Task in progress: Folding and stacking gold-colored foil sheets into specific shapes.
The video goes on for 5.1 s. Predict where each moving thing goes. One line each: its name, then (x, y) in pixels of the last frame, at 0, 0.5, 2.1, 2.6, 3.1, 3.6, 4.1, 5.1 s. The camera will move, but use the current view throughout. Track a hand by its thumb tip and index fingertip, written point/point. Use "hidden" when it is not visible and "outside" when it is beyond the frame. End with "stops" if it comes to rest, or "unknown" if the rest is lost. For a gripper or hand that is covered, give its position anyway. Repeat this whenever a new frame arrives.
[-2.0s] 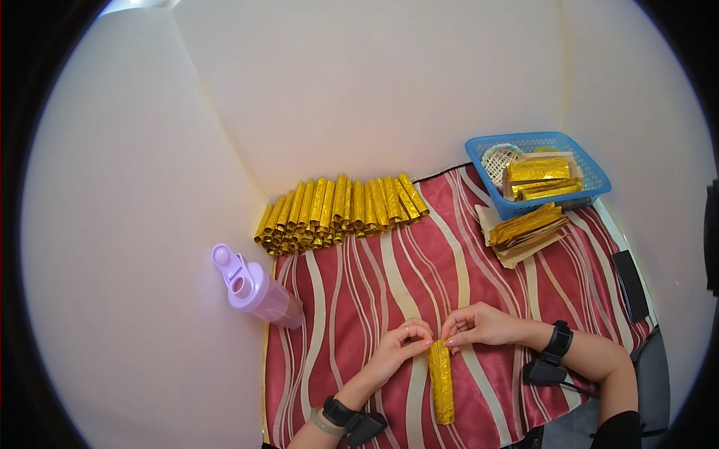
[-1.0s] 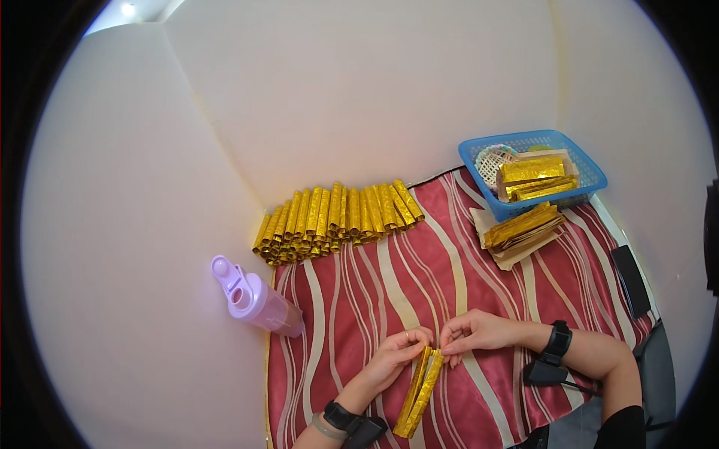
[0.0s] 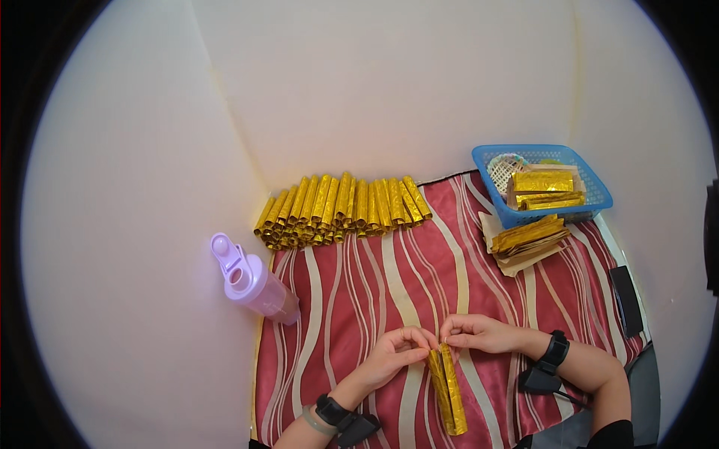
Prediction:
gold foil tube: (447, 390) (443, 394) (442, 398) (442, 400) (436, 402) (414, 365) (411, 365) (423, 373)
left hand: (425, 351)/(425, 349) (430, 355)/(427, 345) (431, 363)/(426, 356) (431, 364)/(427, 356) (435, 361)/(431, 354) (423, 335)/(431, 330) (413, 333)/(430, 333) (424, 352)/(429, 328)
right hand: (447, 340)/(440, 344) (447, 344)/(440, 349) (446, 356)/(441, 357) (446, 357)/(441, 358) (445, 360)/(440, 362) (446, 335)/(441, 338) (446, 350)/(441, 341) (449, 346)/(445, 342)

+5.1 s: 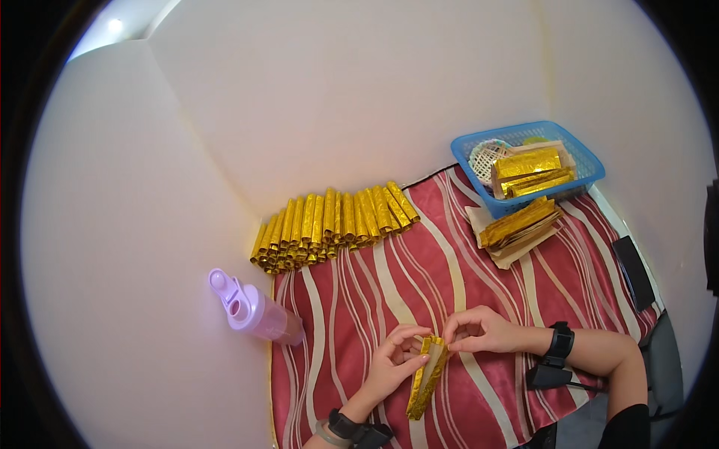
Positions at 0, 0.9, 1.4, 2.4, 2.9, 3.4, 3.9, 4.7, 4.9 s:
gold foil tube: (427, 377) (454, 401) (453, 403) (446, 408) (439, 414) (413, 372) (417, 303) (412, 307) (403, 317)
left hand: (426, 356)/(428, 332) (432, 373)/(435, 357) (435, 375)/(433, 361) (438, 370)/(438, 368) (441, 371)/(442, 370) (401, 333)/(401, 333) (374, 315)/(372, 310) (365, 314)/(364, 304) (354, 313)/(357, 306)
right hand: (450, 348)/(445, 344) (453, 360)/(447, 362) (453, 361)/(446, 363) (451, 364)/(444, 367) (452, 372)/(446, 373) (446, 342)/(443, 343) (462, 298)/(457, 298) (458, 310)/(454, 310) (455, 319)/(452, 324)

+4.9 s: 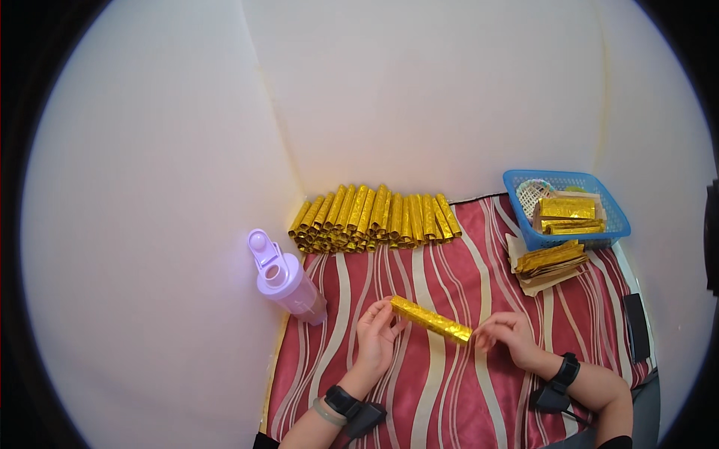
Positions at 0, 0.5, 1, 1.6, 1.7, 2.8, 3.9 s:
gold foil tube: (431, 320) (446, 392) (439, 396) (434, 396) stops
left hand: (386, 305)/(390, 299) (446, 352)/(451, 350) (444, 352)/(448, 352) (449, 353)/(449, 356) (449, 354)/(449, 357) (452, 359)/(451, 365) (453, 357)/(448, 362)
right hand: (479, 332)/(475, 336) (460, 356)/(455, 349) (464, 359)/(462, 358) (464, 363)/(458, 361) (464, 363)/(458, 361) (462, 368)/(457, 367) (461, 369)/(456, 367)

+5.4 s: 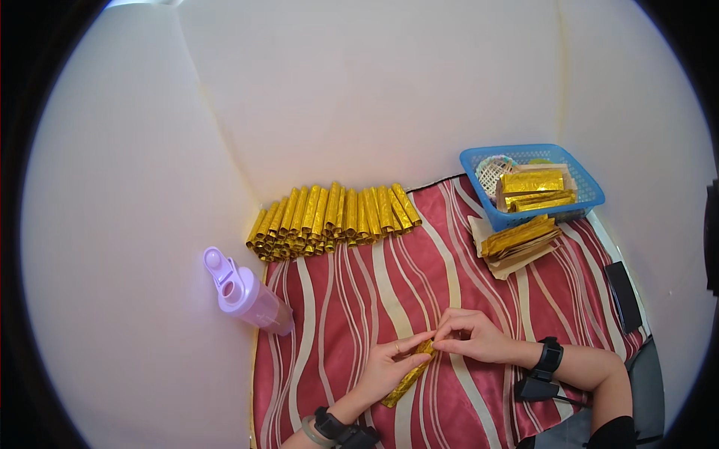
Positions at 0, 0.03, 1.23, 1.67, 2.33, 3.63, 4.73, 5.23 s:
gold foil tube: (410, 374) (410, 374) (415, 368) (423, 344) (368, 275) (341, 205) hidden hidden
left hand: (427, 357)/(429, 331) (426, 358)/(429, 332) (433, 359)/(432, 326) (422, 356)/(424, 329) (334, 294)/(335, 280) (350, 227)/(346, 202) (378, 250)/(402, 237) (416, 240)/(423, 232)
right hand: (438, 347)/(434, 345) (437, 347)/(434, 345) (438, 341)/(437, 338) (439, 333)/(435, 323) (452, 292)/(444, 288) (422, 321)/(416, 317) (420, 320)/(414, 316) (418, 328)/(413, 324)

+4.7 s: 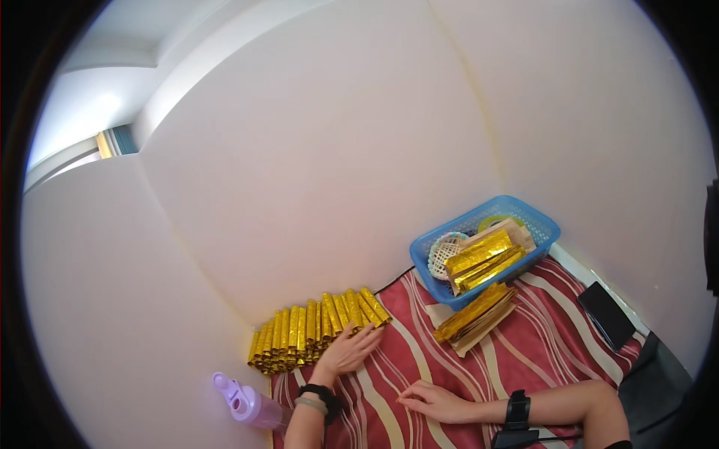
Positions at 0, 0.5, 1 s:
gold foil sheet with tan backing: (471, 311) (471, 311) (467, 325)
left hand: (361, 348)/(380, 332) (390, 334)/(396, 324) (451, 359)/(446, 355)
right hand: (402, 403)/(399, 400) (401, 409)/(400, 406) (412, 424)/(408, 417)

